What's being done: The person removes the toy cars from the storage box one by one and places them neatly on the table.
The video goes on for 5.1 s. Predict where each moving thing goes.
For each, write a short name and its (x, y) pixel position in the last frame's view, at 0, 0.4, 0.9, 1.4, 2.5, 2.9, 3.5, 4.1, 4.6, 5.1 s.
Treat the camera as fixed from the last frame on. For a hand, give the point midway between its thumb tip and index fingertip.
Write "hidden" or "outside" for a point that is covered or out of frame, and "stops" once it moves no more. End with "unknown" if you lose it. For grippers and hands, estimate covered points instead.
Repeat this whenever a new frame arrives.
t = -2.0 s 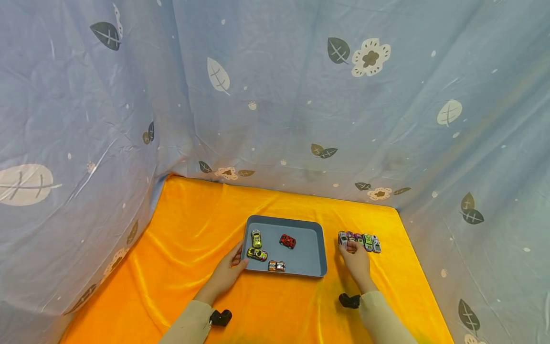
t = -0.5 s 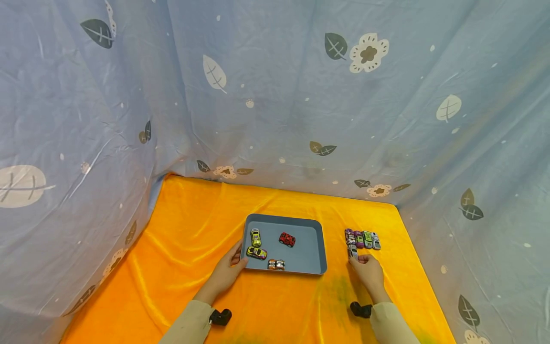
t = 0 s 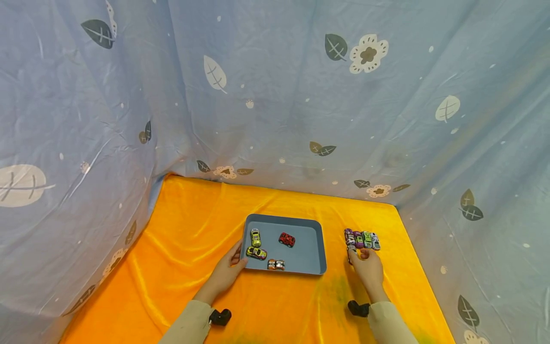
lime green and white toy car: (255, 237) (255, 237) (255, 237) (255, 237) (255, 237) (255, 237) (254, 230) (254, 232) (268, 234) (289, 229)
right hand: (357, 253) (339, 240) (306, 236) (277, 239) (260, 241) (261, 242) (257, 232) (257, 236) (270, 240) (290, 233)

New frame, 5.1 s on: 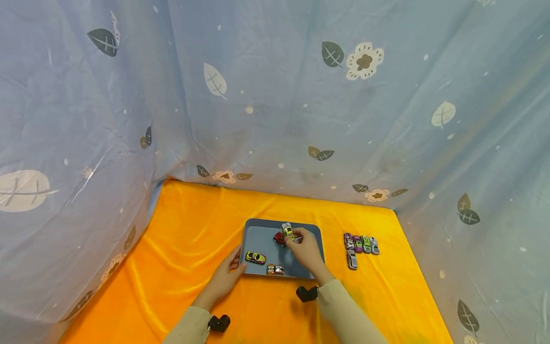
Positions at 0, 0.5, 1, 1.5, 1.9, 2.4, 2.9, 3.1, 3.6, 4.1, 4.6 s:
lime green and white toy car: (288, 232) (338, 239) (367, 252) (365, 258) (364, 258) (363, 258) stops
right hand: (289, 237) (339, 245) (368, 258) (368, 265) (367, 264) (366, 265) (367, 261) (369, 254) (343, 241) (297, 249) (277, 263)

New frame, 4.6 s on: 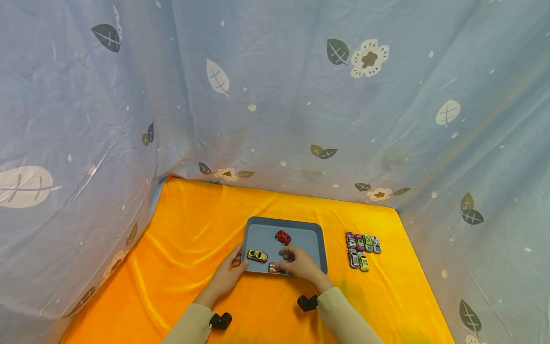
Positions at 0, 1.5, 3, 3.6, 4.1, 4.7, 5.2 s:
white and orange toy car: (277, 268) (285, 261) (374, 262) stops
right hand: (278, 261) (286, 263) (380, 262) (379, 261) (380, 262) (379, 246) (353, 237)

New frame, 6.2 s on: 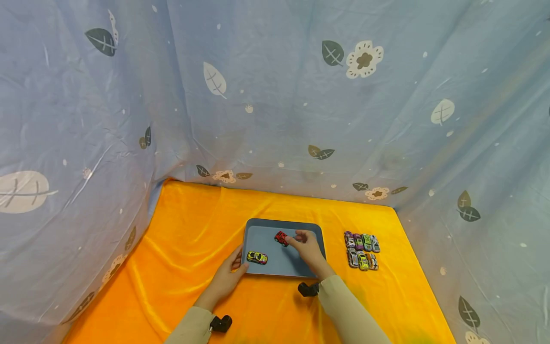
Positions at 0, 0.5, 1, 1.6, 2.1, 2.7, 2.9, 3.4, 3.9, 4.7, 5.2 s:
red toy car: (282, 239) (283, 238) (283, 237) (283, 238) (283, 239) (286, 241) (289, 236) (303, 235) (335, 238) (377, 248) (387, 258)
right hand: (293, 236) (287, 239) (285, 238) (285, 241) (284, 244) (286, 244) (289, 240) (303, 238) (336, 240) (378, 248) (393, 260)

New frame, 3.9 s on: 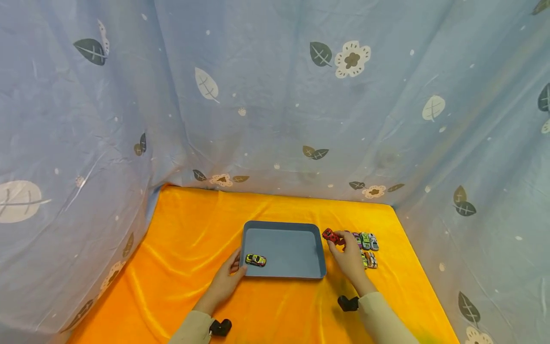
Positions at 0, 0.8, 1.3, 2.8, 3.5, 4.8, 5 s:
red toy car: (332, 237) (374, 246) (385, 256) (380, 257) stops
right hand: (333, 239) (375, 246) (392, 258) (388, 257) (386, 256) (282, 250) (272, 252)

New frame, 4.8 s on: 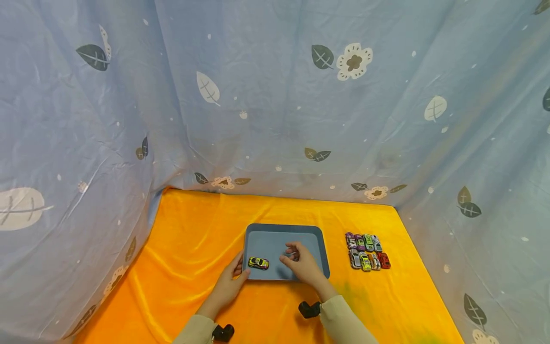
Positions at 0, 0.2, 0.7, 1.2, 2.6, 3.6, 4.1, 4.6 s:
yellow and black toy car: (259, 263) (259, 263) (258, 263) (258, 263) (300, 244) (360, 277) stops
right hand: (285, 253) (275, 254) (267, 264) (266, 267) (304, 248) (366, 283) stops

